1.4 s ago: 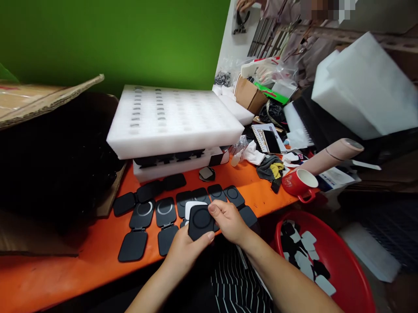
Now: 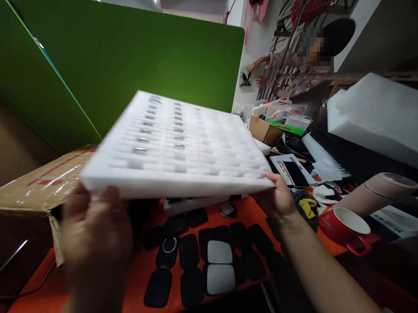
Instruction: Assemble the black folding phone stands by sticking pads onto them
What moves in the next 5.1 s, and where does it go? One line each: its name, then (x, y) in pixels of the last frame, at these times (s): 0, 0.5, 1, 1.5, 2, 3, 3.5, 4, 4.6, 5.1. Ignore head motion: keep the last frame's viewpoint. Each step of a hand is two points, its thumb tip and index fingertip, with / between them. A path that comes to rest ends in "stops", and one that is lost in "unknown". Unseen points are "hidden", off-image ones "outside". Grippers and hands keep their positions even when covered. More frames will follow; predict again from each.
empty white slotted foam tray: (183, 148) (90, 158) (134, 153) stops
white two-panel folding piece: (220, 265) (220, 265) (220, 265) (229, 275) hidden hidden hidden hidden hidden hidden
black folding phone stand: (206, 246) (206, 246) (206, 246) (206, 246) (213, 264) (222, 229) (234, 147) (225, 148) hidden hidden
black folding phone stand: (222, 235) (222, 235) (222, 235) (222, 235) (222, 235) (222, 235) (222, 235) (222, 235) (222, 235) (229, 257)
black folding phone stand: (246, 250) (246, 250) (246, 250) (246, 250) (246, 250) (246, 250) (246, 250) (246, 250) (246, 250) (248, 233)
black folding phone stand: (266, 250) (266, 250) (266, 250) (269, 252) (274, 244) (222, 148) (226, 145) (226, 148) (224, 149) (222, 151)
right hand: (264, 171)/(248, 165) (161, 138)/(162, 141) (252, 234)/(247, 225) (254, 244)/(253, 223) (264, 219)/(264, 219) (221, 142)/(218, 142) (227, 145)/(222, 142) (223, 149)/(221, 149) (225, 156)/(225, 155) (235, 239)/(232, 220)

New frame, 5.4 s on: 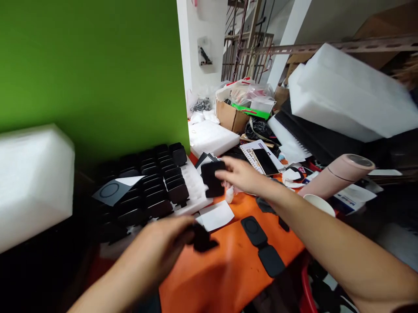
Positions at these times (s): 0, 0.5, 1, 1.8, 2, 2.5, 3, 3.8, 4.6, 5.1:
black folding phone stand: (150, 303) hidden hidden outside outside (169, 248) (187, 161) (188, 171) hidden hidden
black folding phone stand: (201, 237) (187, 155) (189, 159) hidden hidden hidden hidden hidden hidden hidden
black folding phone stand: (213, 178) (188, 154) hidden hidden hidden hidden hidden hidden hidden hidden
black folding phone stand: (263, 246) (263, 246) (263, 246) (260, 249) (257, 247) (192, 163) hidden hidden hidden hidden
black folding phone stand: (144, 256) (144, 256) (144, 256) (144, 256) (144, 256) (144, 256) (144, 256) (144, 256) (144, 266) (174, 271)
black folding phone stand: (105, 291) (105, 291) (105, 291) (105, 291) (105, 291) (105, 291) (105, 291) (105, 291) (105, 291) (137, 282)
left hand: (191, 233)/(199, 235) (184, 154)/(186, 153) (185, 158)/(186, 156) outside/(142, 281) outside/(150, 282) unknown
right hand: (215, 177)/(212, 176) (184, 155)/(182, 156) (192, 161)/(189, 162) (248, 239)/(246, 223) (246, 231)/(247, 233) (199, 158)/(196, 158) (188, 167)/(185, 166) (192, 171)/(190, 172) (151, 284)/(152, 251) (187, 272)/(188, 271)

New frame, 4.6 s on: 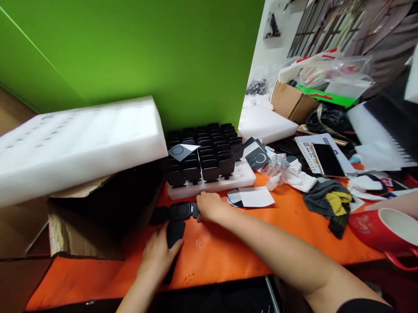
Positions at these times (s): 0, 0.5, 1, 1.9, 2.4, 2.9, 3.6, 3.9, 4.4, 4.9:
black folding phone stand: (174, 242) (186, 243) (208, 232) (229, 216) (240, 210) (252, 151) (244, 159) (246, 155) (244, 159) hidden
black folding phone stand: (191, 210) (216, 220) (245, 212) (241, 158) (244, 153) hidden hidden hidden hidden hidden
black folding phone stand: (167, 214) (189, 217) (219, 220) (236, 198) (235, 193) (224, 215) (223, 209) (225, 210) (233, 203) (248, 160)
left hand: (178, 237)/(167, 221) (191, 241)/(192, 234) (213, 235)/(210, 241) (239, 211)/(235, 213) (247, 209)/(243, 210) (229, 213)/(222, 197) (226, 208)/(221, 195) (228, 209)/(224, 197) (235, 205)/(231, 192) (228, 215)/(231, 210)
right hand: (199, 221)/(199, 202) (229, 223)/(228, 223) (256, 211)/(255, 214) (240, 156)/(237, 159) (243, 200)/(243, 196) (258, 148)/(252, 148) (246, 155)/(244, 156) (253, 148)/(250, 150) (249, 159)/(245, 156) (263, 157)/(256, 158)

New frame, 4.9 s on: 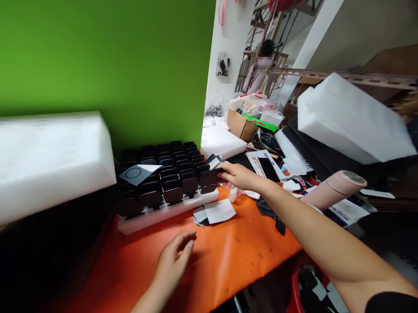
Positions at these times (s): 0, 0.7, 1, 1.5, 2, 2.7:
left hand: (192, 241)/(196, 234) outside outside outside (157, 291)/(164, 278) (130, 173)/(131, 174)
right hand: (221, 175)/(215, 176) (218, 193)/(216, 183) (221, 282)/(216, 279) outside (271, 312)/(261, 312) (229, 248)/(221, 245)

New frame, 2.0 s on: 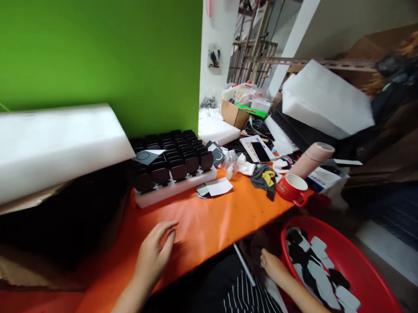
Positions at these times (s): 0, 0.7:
left hand: (174, 231)/(178, 224) (141, 152)/(140, 155)
right hand: (263, 255)/(256, 257) (226, 202)/(220, 202)

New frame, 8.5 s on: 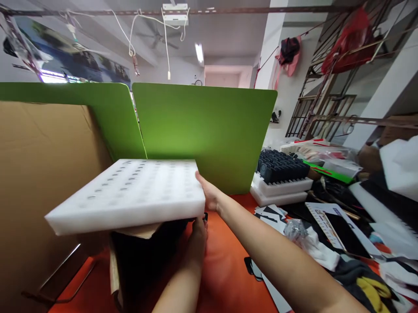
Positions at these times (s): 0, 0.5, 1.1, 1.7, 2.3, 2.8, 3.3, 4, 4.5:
empty white slotted foam tray: hidden (237, 195) (245, 213) (227, 218) (226, 213) (229, 211) (229, 216) stops

